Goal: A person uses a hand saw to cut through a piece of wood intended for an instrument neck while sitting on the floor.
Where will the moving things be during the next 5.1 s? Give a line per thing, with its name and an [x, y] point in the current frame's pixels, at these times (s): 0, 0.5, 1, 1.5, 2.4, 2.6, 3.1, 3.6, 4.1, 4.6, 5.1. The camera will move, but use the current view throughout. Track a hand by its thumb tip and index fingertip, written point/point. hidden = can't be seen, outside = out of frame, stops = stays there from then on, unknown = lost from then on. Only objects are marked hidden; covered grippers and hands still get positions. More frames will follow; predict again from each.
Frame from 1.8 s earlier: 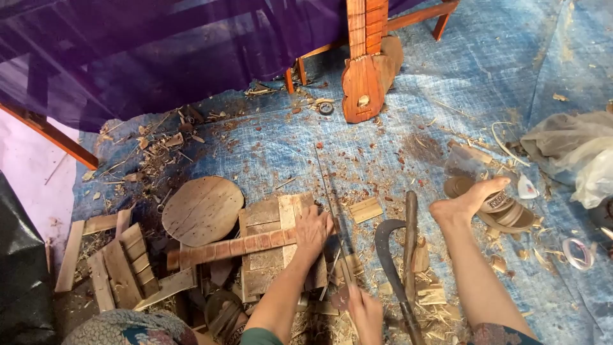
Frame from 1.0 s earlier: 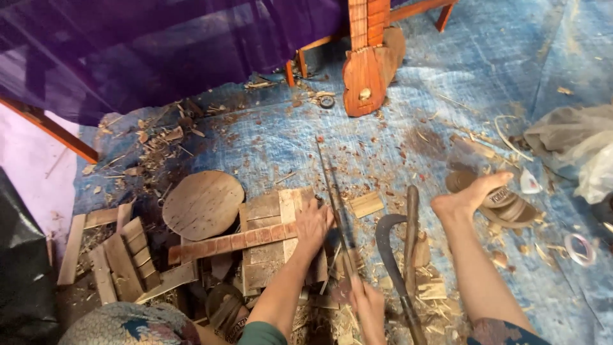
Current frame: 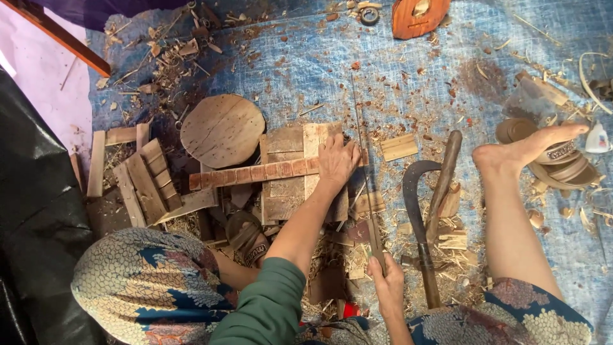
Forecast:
hand saw with wooden handle: [368, 184] [367, 171] [365, 184] [366, 179] [370, 165] [372, 161] [364, 155] [358, 144] [358, 152] [358, 169] [359, 173]
right hand: [577, 135]/[568, 135] [568, 138]/[560, 139] [568, 140]/[562, 142] [566, 140]/[557, 148] [505, 115]/[489, 121] [363, 211]/[362, 225] [366, 205]/[362, 223] [361, 203]/[364, 199] [361, 206]/[359, 222] [363, 234]/[358, 251] [369, 238]/[362, 262]

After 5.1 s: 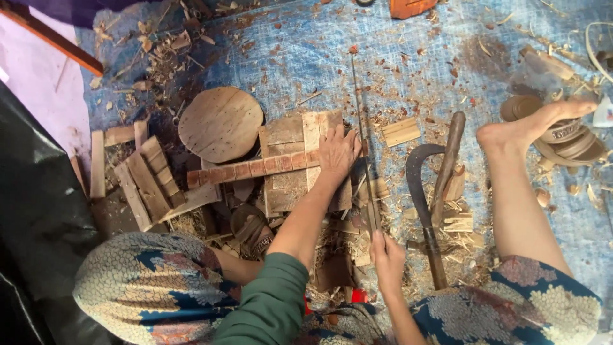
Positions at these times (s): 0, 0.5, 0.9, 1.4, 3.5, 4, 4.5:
fretted wooden instrument neck: [276, 165] [276, 165] [274, 162] [276, 164] [281, 179] [281, 179] [275, 168]
right hand: [377, 230]/[371, 255] [379, 232]/[376, 249] [377, 230]/[373, 250] [376, 226]/[370, 245] outside/[594, 118] outside/[604, 91] [589, 107]/[582, 103]

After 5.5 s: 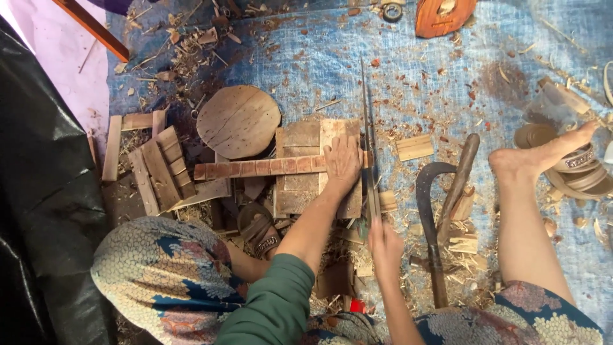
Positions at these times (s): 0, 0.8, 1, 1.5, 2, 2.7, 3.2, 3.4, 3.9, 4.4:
hand saw with wooden handle: [371, 161] [372, 167] [372, 173] [370, 147] [373, 169] [371, 145] [375, 178] [377, 181] [377, 182] [375, 169]
right hand: [589, 135]/[591, 130] [588, 133]/[590, 132] [584, 130]/[590, 128] [586, 140]/[598, 129] [585, 141]/[596, 133] [588, 142]/[599, 133] [586, 141]/[592, 137] [585, 139]/[598, 130] [578, 139]/[590, 131] [572, 141]/[576, 135]

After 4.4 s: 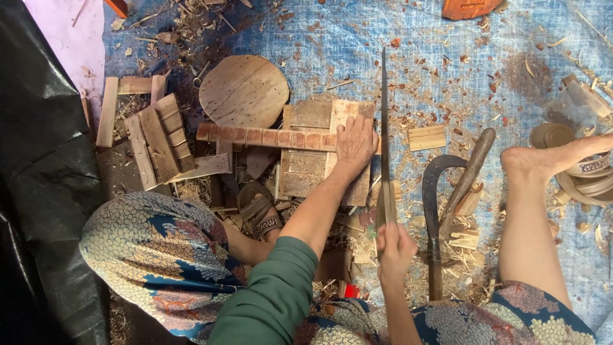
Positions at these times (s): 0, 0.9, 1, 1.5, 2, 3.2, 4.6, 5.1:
hand saw with wooden handle: [385, 158] [386, 144] [384, 164] [383, 180] [384, 177] [382, 177] [383, 131] [387, 131]
left hand: [372, 128]/[368, 129] [372, 133]/[367, 134] [370, 130]/[366, 132] [370, 126]/[366, 126] [370, 126]/[365, 124] [372, 124]/[370, 109] [373, 124]/[368, 127] [374, 127]/[370, 126]
right hand: [609, 150]/[605, 143] outside outside outside outside outside outside outside

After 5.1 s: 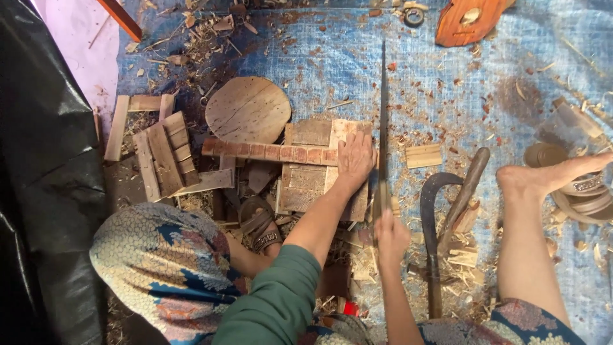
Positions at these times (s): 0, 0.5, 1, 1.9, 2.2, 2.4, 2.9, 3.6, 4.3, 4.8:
hand saw with wooden handle: [383, 149] [381, 153] [382, 171] [383, 191] [382, 191] [382, 190] [381, 188] [382, 161] [382, 159] [381, 146]
right hand: [604, 171]/[608, 161] [600, 165]/[605, 161] [597, 166]/[605, 162] [596, 168]/[596, 162] [598, 167]/[596, 161] [594, 165]/[596, 160] [589, 164]/[587, 160] [593, 172]/[586, 163] [598, 173]/[599, 164] [588, 164]/[598, 155]

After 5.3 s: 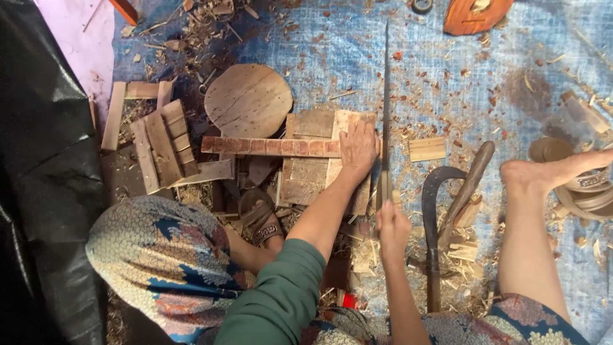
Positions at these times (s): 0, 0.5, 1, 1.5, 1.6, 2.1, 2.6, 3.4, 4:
hand saw with wooden handle: [386, 136] [385, 137] [383, 149] [383, 166] [383, 189] [385, 186] [385, 175] [382, 180] [383, 186]
left hand: [374, 130]/[370, 133] [374, 129]/[369, 130] [372, 130]/[368, 132] [372, 130]/[368, 133] [374, 131]/[369, 133] [372, 131]/[370, 134] [372, 132]/[369, 134] [374, 128]/[370, 115] [371, 129]/[368, 135]
right hand: [608, 167]/[605, 161] [437, 227]/[437, 225] [385, 216]/[372, 238] [383, 233]/[372, 253] [387, 259]/[375, 276] [387, 256]/[378, 273] [385, 245]/[378, 261] [379, 249]/[370, 262] [383, 256]/[375, 271]

